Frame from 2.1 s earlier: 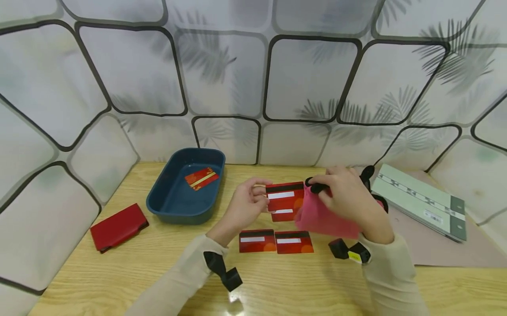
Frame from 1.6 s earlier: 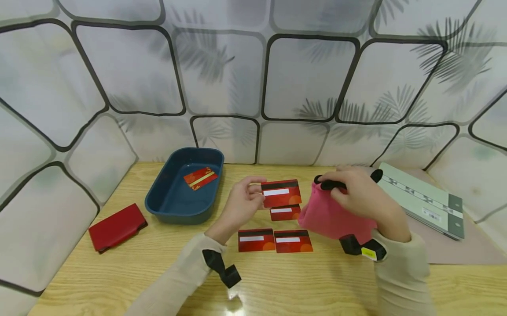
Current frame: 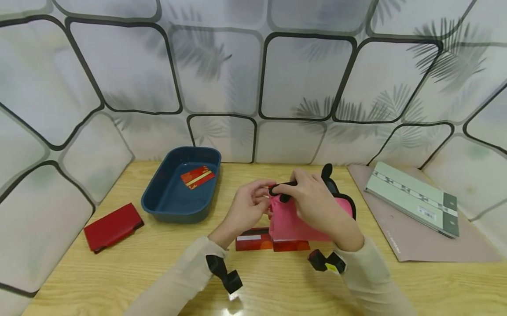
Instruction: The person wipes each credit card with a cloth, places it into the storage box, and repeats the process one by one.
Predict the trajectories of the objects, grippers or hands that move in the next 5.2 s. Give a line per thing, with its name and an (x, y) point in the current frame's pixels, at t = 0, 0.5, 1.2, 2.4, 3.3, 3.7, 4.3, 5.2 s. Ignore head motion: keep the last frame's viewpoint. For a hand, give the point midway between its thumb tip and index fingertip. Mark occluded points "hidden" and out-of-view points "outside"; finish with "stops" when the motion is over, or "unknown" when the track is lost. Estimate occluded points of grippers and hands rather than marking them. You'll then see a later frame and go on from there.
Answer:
pink cloth with black trim: (307, 218) (308, 224) (332, 212) (307, 226) (310, 220) (321, 214) (334, 216) (304, 223)
right hand: (285, 193) (292, 192) (319, 183) (287, 200) (295, 193) (309, 186) (319, 189) (284, 198)

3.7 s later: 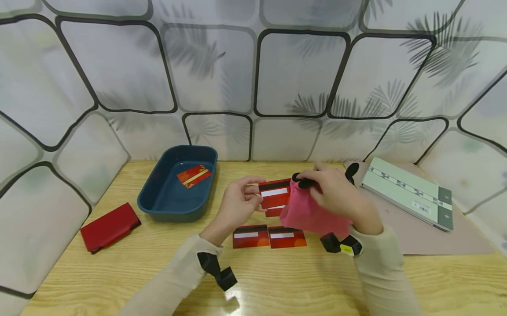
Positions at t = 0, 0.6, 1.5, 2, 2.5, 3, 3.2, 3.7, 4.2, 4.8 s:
pink cloth with black trim: (316, 211) (330, 212) (300, 220) (303, 219) (315, 214) (329, 206) (329, 207) (326, 209) (318, 215) (302, 223)
red credit card: (277, 193) (276, 190) (282, 197) (281, 197) (279, 194) (275, 187) (276, 183) (273, 181) (270, 179) (278, 185)
left hand: (265, 189) (262, 188) (268, 192) (266, 193) (266, 190) (260, 185) (261, 184) (259, 181) (257, 183) (265, 184)
right hand: (304, 183) (314, 186) (279, 195) (286, 191) (303, 184) (314, 179) (314, 179) (312, 183) (306, 187) (285, 199)

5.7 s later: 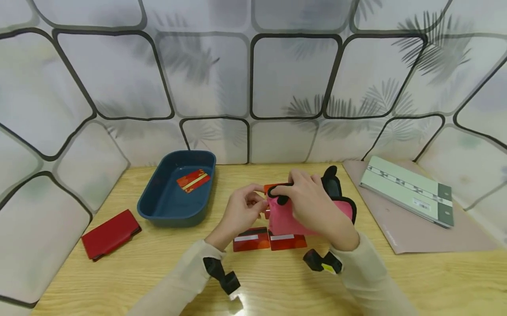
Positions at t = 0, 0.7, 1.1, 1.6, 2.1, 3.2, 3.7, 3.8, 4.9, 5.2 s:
pink cloth with black trim: (306, 217) (322, 208) (334, 204) (319, 214) (303, 217) (310, 212) (323, 208) (327, 207) (310, 219) (301, 218)
right hand: (283, 196) (305, 181) (314, 179) (299, 190) (281, 195) (291, 188) (305, 183) (307, 182) (289, 195) (282, 195)

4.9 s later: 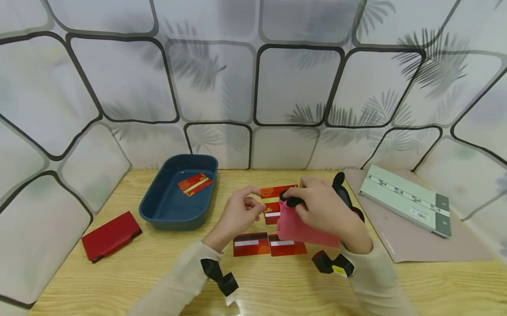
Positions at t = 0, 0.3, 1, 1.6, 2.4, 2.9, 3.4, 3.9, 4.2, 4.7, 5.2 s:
pink cloth with black trim: (311, 224) (303, 223) (302, 222) (324, 215) (311, 221) (303, 225) (305, 225) (315, 219) (327, 214) stops
red credit card: (280, 198) (280, 201) (281, 202) (279, 197) (280, 198) (285, 203) (285, 205) (280, 200) (276, 198) (260, 268) (260, 268)
right hand: (291, 200) (284, 200) (285, 197) (308, 188) unknown

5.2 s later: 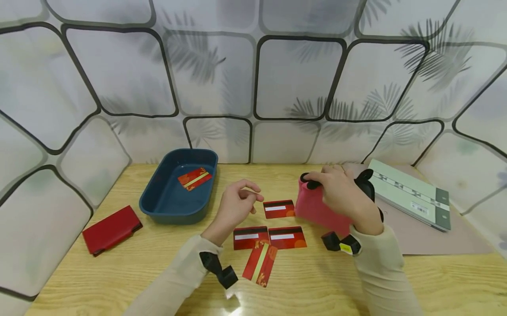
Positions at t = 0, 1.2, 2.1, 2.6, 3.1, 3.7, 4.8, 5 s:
red credit card: (260, 262) (260, 262) (260, 262) (260, 262) (260, 263) (260, 255) (230, 199) (208, 184)
left hand: (257, 194) (262, 196) (269, 204) (262, 243) (258, 252) (256, 249) (223, 189) (199, 180)

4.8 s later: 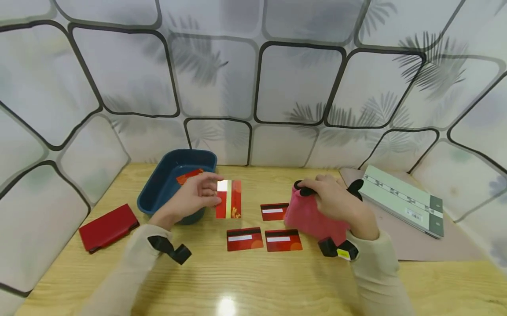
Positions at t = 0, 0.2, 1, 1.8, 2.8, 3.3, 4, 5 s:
red credit card: (229, 199) (208, 184) (191, 173) (195, 176) stops
red credit card: (276, 212) (276, 212) (276, 212) (276, 212) (276, 212) (276, 210) (278, 210) (278, 194)
left hand: (222, 190) (198, 180) (183, 172) (198, 176) (267, 202) (270, 211) (270, 211) (266, 191)
right hand: (307, 189) (307, 189) (305, 191) (306, 191) (315, 186) (317, 187) (313, 187) (310, 191)

